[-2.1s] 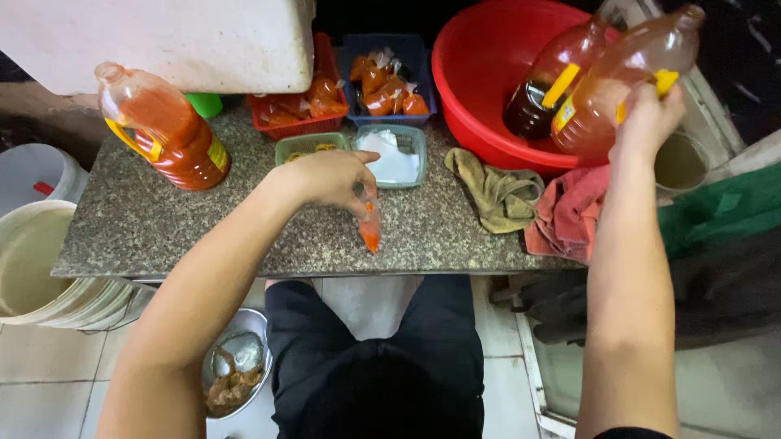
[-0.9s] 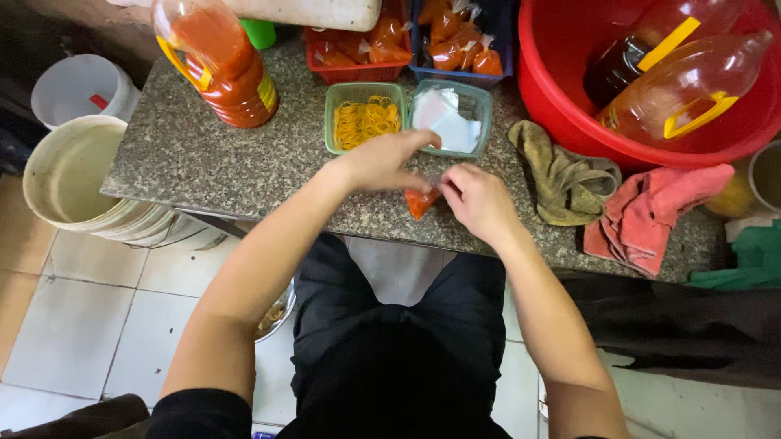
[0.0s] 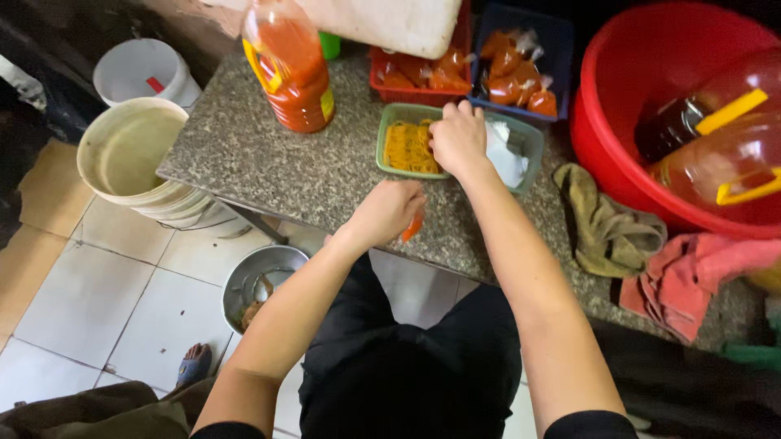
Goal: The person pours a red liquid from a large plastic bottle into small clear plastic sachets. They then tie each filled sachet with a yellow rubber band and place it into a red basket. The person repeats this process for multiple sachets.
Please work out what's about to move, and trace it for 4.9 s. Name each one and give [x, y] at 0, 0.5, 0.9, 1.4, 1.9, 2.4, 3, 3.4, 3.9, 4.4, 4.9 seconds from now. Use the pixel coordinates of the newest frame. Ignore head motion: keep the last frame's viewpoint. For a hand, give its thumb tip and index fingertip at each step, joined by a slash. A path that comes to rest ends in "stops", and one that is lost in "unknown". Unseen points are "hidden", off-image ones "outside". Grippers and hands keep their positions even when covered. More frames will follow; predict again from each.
small clear plastic sachet: [414, 224] [422, 200] [494, 242] [521, 262] [481, 275] [473, 247] [465, 221] [466, 220] [461, 248] [461, 240] [467, 238]
yellow rubber band: hidden [438, 165] [453, 185] [475, 213] [500, 246] [491, 240] hidden hidden hidden hidden hidden
left hand: [424, 197]/[416, 201] [430, 165]/[431, 151] [504, 226]/[503, 215] [519, 241]/[518, 232] [505, 250]/[502, 244] [481, 247]/[486, 239] [465, 241]/[459, 226] [441, 240]/[438, 246] [449, 257]/[494, 225] [451, 242]/[474, 220] [441, 242]/[487, 218]
right hand: [433, 144]/[435, 137] [443, 177]/[446, 172] [396, 260]/[402, 248] [498, 246]/[487, 261] [519, 244]/[509, 258] [522, 251]/[508, 263] [457, 248]/[456, 234] [461, 234]/[455, 224] [479, 229]/[470, 227] [476, 226]/[470, 220] [476, 222]/[473, 218]

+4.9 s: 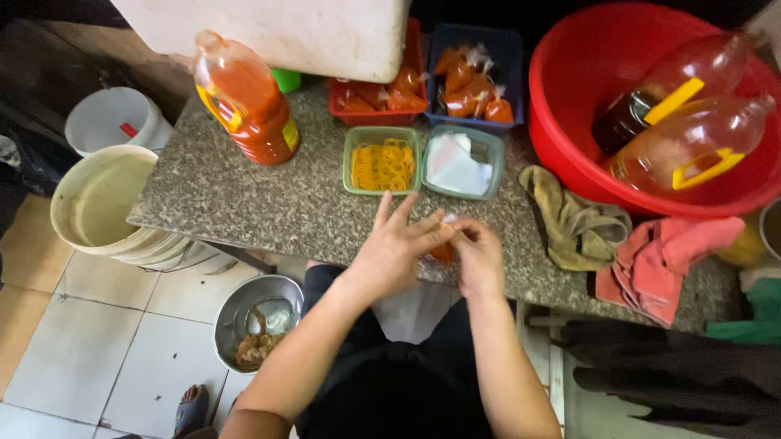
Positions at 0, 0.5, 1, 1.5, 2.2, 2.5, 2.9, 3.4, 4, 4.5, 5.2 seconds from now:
plastic bottle of red sauce with yellow handle: [246, 101] [246, 101] [246, 101] [246, 101] [246, 101] [246, 101] [246, 101] [239, 130] [533, 236] [576, 215] [576, 215]
small clear plastic sachet: [442, 249] [423, 255] [423, 250] [416, 234] hidden hidden hidden hidden hidden hidden hidden
left hand: [415, 255]/[455, 228] [398, 248]/[431, 224] [407, 251]/[439, 227] [381, 216]/[365, 187] [343, 222]/[325, 192] [335, 219]/[327, 194] [314, 210]/[312, 197] [281, 227]/[273, 217] [449, 232]/[456, 204] [470, 202]/[478, 189] [436, 250]/[440, 211]
right hand: [450, 233]/[447, 230] [426, 241]/[427, 233] [432, 238]/[427, 230] [413, 235]/[408, 223] [543, 220]/[558, 202] [552, 217]/[569, 215] [279, 177]/[283, 132] [228, 148]/[248, 140] [539, 262]/[554, 245] [578, 253]/[617, 252] [473, 263]/[460, 257]

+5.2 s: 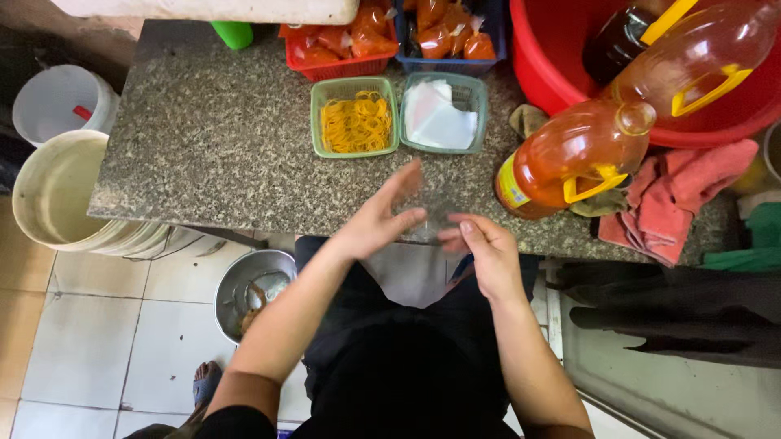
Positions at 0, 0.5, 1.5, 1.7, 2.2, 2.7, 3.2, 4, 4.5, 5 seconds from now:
plastic bottle of red sauce with yellow handle: [574, 159] [574, 159] [574, 159] [574, 159] [569, 159] [539, 191] [609, 199] [594, 224] [520, 233] [556, 162]
small clear plastic sachet: [433, 217] [431, 238] [459, 221] [461, 217] [447, 175] [468, 174] [420, 170] [412, 184] [435, 193] [396, 203]
left hand: [419, 219]/[419, 173] [427, 237]/[427, 240] [436, 251]/[452, 232] [436, 250]/[447, 227] [442, 186]/[441, 150] [458, 166]/[471, 131] [416, 162]/[434, 128] [399, 182]/[419, 139] [426, 183]/[465, 141] [390, 195]/[409, 165]
right hand: [462, 225]/[447, 219] [441, 244]/[450, 231] [461, 229]/[461, 221] [459, 232]/[460, 224] [574, 173]/[588, 172] [522, 191]/[566, 181] [505, 212]/[544, 189] [499, 220]/[538, 191] [526, 220]/[535, 208] [599, 177]/[595, 176]

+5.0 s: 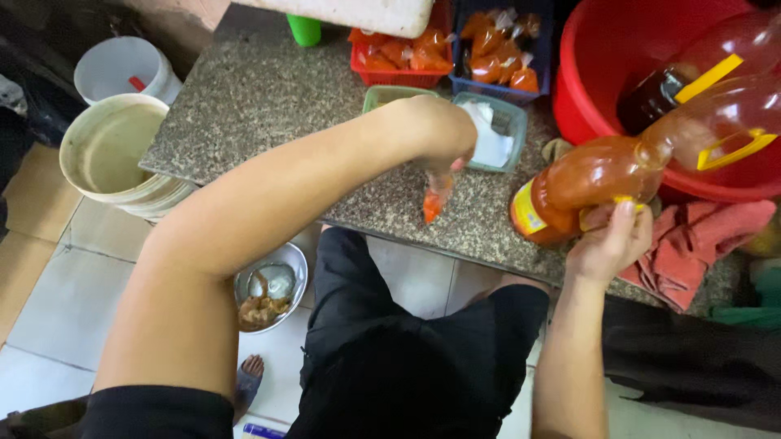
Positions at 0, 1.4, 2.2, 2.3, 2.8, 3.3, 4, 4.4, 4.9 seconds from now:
small clear plastic sachet: [434, 201] [421, 199] [386, 184] [385, 181] [386, 177] [414, 185] [460, 244] [470, 232] [446, 218]
yellow rubber band: hidden hidden [407, 123] [407, 124] [406, 125] [416, 213] [424, 224] [430, 233] hidden
left hand: [431, 192]/[452, 170] [418, 181]/[413, 181] [389, 152]/[384, 155] [389, 149]/[384, 153] [390, 141]/[385, 143] [425, 156]/[424, 148] [461, 217]/[457, 208] [468, 222]/[465, 215] [451, 228]/[456, 195]
right hand: [625, 207]/[621, 206] [432, 173]/[430, 171] [409, 122]/[411, 120] [412, 122]/[414, 122] [419, 123]/[420, 118] [425, 227]/[419, 240] [428, 199]/[415, 209] [427, 240]/[409, 259] [452, 231]/[453, 209]

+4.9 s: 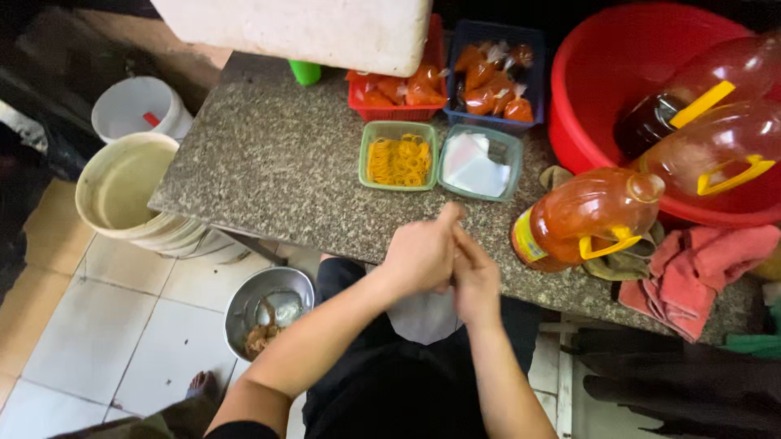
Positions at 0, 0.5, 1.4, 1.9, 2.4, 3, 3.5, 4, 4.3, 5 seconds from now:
small clear plastic sachet: [446, 239] [429, 228] [437, 250] [437, 248] [451, 235] [434, 254] [496, 81] hidden hidden hidden
small clear plastic sachet: hidden hidden hidden hidden hidden hidden hidden hidden [456, 201] [433, 213]
spare clear plastic sachets: hidden hidden hidden hidden hidden hidden hidden hidden [459, 196] [440, 221]
left hand: [453, 248]/[456, 215] [430, 260]/[419, 244] [419, 254]/[459, 228] [418, 244]/[448, 231] [419, 255]/[465, 232] [422, 241]/[424, 234] [387, 247]/[384, 222] [361, 249]/[362, 237] [397, 225]/[395, 195] [393, 203]/[393, 183]
right hand: [454, 249]/[455, 227] [425, 253]/[425, 235] [457, 233]/[450, 230] [438, 242]/[439, 231] [462, 227]/[460, 222] [426, 267]/[433, 235] [523, 93]/[505, 88] [451, 193]/[456, 179] [468, 197]/[467, 196] [462, 196]/[457, 202]

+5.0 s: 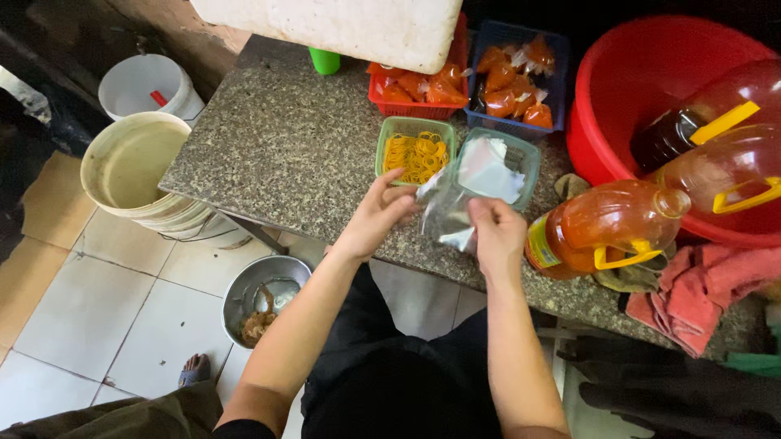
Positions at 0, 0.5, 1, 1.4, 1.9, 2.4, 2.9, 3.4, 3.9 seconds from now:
small clear plastic sachet: [447, 213] [448, 194] [417, 218] [419, 232] [427, 243] [441, 248] [473, 242] [486, 253] [461, 196]
spare clear plastic sachets: [454, 222] [454, 188] [473, 190] [502, 167] [502, 167] [502, 167] [502, 167] [502, 167] hidden
left hand: [408, 202]/[408, 182] [438, 216]/[448, 214] [416, 209]/[427, 205] [413, 223]/[417, 220] [421, 235]/[424, 238] [439, 229]/[445, 243] [469, 246]/[471, 233] [473, 266]/[484, 241] [457, 190]/[452, 164]
right hand: [477, 199]/[471, 204] [466, 210]/[464, 196] [498, 190]/[494, 179] [432, 213]/[457, 165] [443, 226]/[453, 210] [453, 251]/[456, 245] [492, 252]/[493, 246] [510, 263]/[520, 251] [607, 240]/[608, 239]

